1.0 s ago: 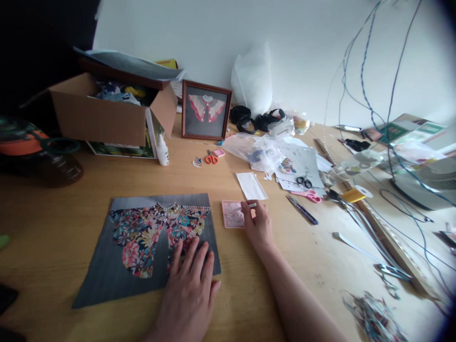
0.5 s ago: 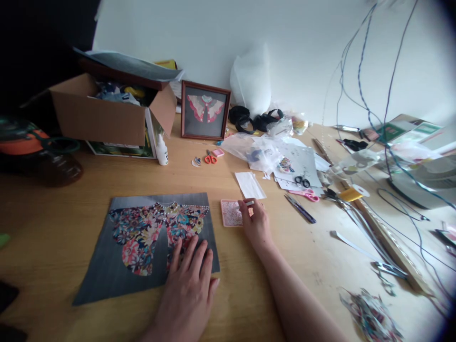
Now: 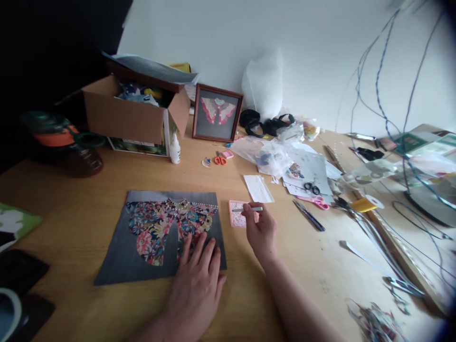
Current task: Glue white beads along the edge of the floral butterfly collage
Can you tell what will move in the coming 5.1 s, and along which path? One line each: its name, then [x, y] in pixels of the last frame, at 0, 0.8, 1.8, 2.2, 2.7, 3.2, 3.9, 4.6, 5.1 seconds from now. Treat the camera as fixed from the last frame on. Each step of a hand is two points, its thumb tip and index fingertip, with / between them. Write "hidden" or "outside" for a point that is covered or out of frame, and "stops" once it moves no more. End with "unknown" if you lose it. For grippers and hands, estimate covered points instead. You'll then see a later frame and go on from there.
metal tweezers: [247, 210] [224, 208] stops
right hand: [247, 205]/[245, 209] [223, 205]/[224, 211] stops

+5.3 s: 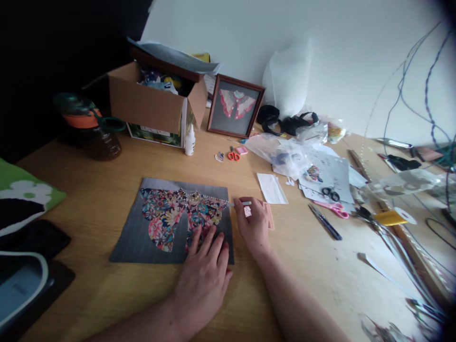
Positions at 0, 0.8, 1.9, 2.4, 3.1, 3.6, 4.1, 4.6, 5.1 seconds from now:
metal tweezers: [238, 204] [236, 205] [238, 205] [265, 202] [266, 204] [265, 204] [266, 205] [245, 207] [233, 203]
right hand: [237, 200]/[237, 206] [235, 201]/[235, 206] [237, 200]/[237, 207] [265, 197]/[262, 202] [264, 199]/[261, 209] [262, 200]/[261, 209] [264, 200]/[261, 208] [244, 202]/[243, 208] [232, 198]/[232, 206]

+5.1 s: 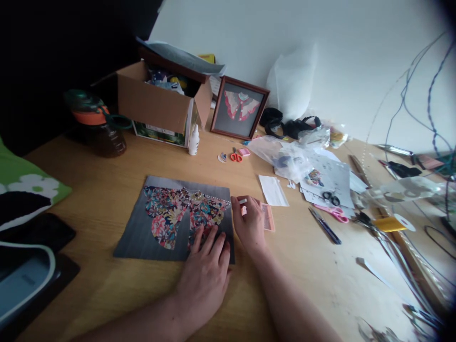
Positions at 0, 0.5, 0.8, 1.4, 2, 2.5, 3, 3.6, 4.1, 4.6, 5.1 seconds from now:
metal tweezers: [236, 203] [234, 205] [234, 205] [234, 205] [236, 205] [263, 199] [267, 202] [266, 202] [266, 202] [254, 206] [236, 209]
right hand: [234, 199]/[234, 207] [233, 201]/[233, 208] [233, 201]/[233, 208] [233, 201]/[232, 208] [234, 202]/[234, 209] [261, 194]/[259, 201] [267, 195]/[264, 206] [266, 194]/[263, 205] [265, 194]/[262, 205] [254, 199]/[251, 207] [235, 205]/[235, 211]

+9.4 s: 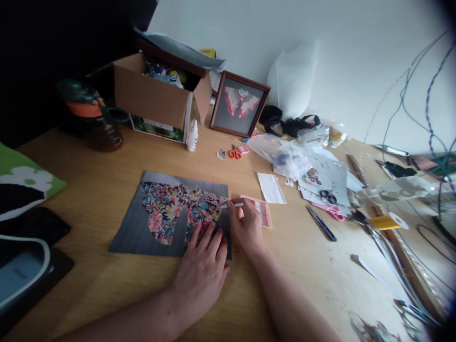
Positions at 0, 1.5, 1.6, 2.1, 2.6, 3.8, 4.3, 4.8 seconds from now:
metal tweezers: [231, 205] [231, 205] [231, 205] [230, 205] [273, 195] [264, 200] stops
right hand: [230, 202]/[230, 207] [231, 202]/[231, 207] [231, 202]/[231, 207] [230, 203]/[231, 208] [273, 188]/[267, 198] [263, 193]/[262, 205] [264, 192]/[261, 205] [263, 193]/[258, 202]

